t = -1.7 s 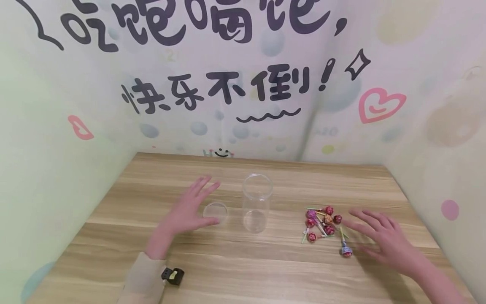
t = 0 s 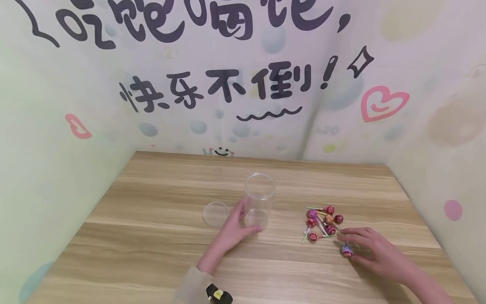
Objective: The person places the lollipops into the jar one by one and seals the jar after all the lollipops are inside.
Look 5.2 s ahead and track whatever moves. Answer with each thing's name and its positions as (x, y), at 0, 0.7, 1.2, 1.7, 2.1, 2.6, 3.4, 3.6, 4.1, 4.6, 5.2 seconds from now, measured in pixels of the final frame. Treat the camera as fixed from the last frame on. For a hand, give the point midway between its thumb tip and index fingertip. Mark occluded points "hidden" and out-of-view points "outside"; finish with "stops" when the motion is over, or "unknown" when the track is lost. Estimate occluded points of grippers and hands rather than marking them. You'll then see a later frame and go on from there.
blue lollipop: (347, 250) (347, 250) (347, 251) (347, 251) (346, 251) (347, 253) (344, 239) (339, 225) (319, 198) (287, 184) (262, 188)
right hand: (342, 248) (344, 250) (343, 248) (346, 249) (346, 250) (348, 251) (346, 240) (341, 225) (322, 199) (291, 184) (268, 186)

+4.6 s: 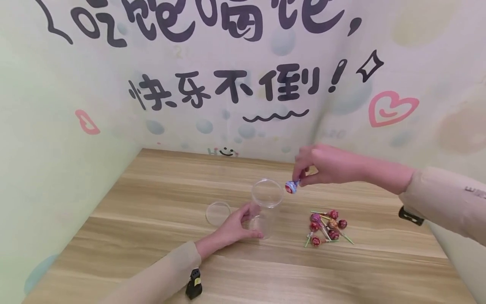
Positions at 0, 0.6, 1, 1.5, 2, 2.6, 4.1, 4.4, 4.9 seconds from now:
blue lollipop: (292, 187) (267, 190) (262, 196) (262, 198) (260, 228) stops
right hand: (296, 187) (273, 187) (268, 193) (267, 194) (268, 192) (274, 184) (315, 233) (318, 240) (321, 245)

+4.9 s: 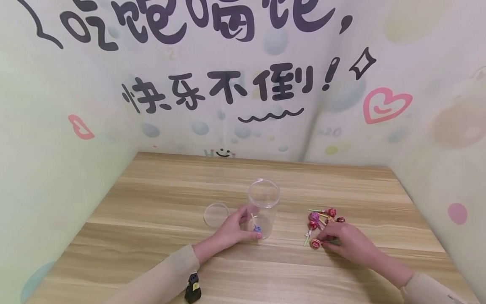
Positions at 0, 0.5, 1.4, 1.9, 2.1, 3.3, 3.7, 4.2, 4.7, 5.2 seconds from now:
red-orange lollipop: (315, 244) (314, 243) (307, 209) (293, 188) (286, 183) (255, 197) (254, 198) (252, 224) stops
right hand: (319, 243) (320, 243) (312, 210) (299, 188) (292, 183) (261, 192) (260, 194) (258, 194) (261, 194) (271, 183)

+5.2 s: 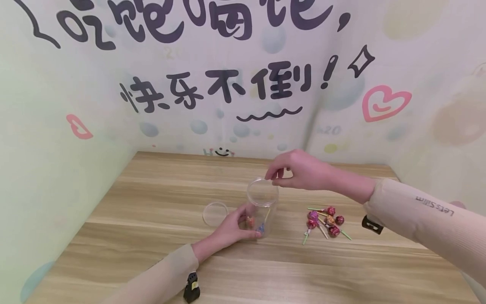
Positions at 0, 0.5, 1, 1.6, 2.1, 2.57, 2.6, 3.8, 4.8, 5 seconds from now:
red lollipop with green stick: (311, 224) (311, 224) (311, 224) (311, 224) (314, 225) (314, 225) (314, 225) (297, 174) (262, 191) (260, 194)
right hand: (269, 182) (288, 186) (299, 203) (305, 222) (306, 229) (308, 228) (308, 228) (294, 178) (261, 194) (259, 197)

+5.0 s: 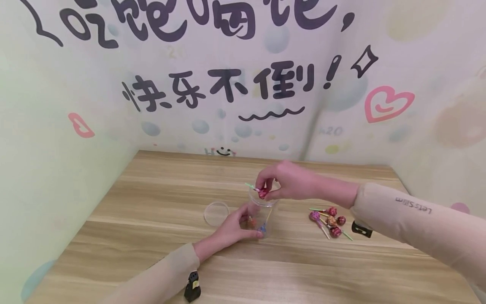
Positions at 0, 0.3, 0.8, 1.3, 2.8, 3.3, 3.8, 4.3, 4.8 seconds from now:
red lollipop with green stick: (262, 193) (260, 195) (263, 216) stops
right hand: (261, 197) (259, 198) (258, 197) (258, 195) (309, 199) (310, 209) (312, 214) stops

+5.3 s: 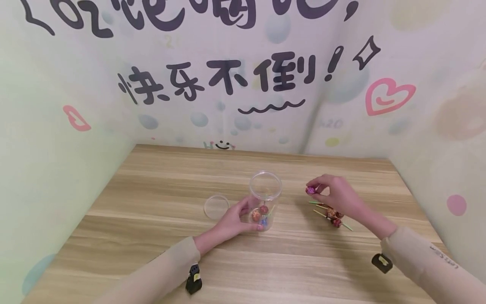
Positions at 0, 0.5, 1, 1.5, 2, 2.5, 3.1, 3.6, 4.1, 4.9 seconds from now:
purple lollipop: (311, 190) (299, 170) (278, 167) (263, 181) (260, 189) (259, 190) (255, 220) stops
right hand: (308, 192) (297, 173) (277, 169) (263, 184) (259, 192) (257, 193) (260, 188) (261, 181) (289, 175) (330, 204)

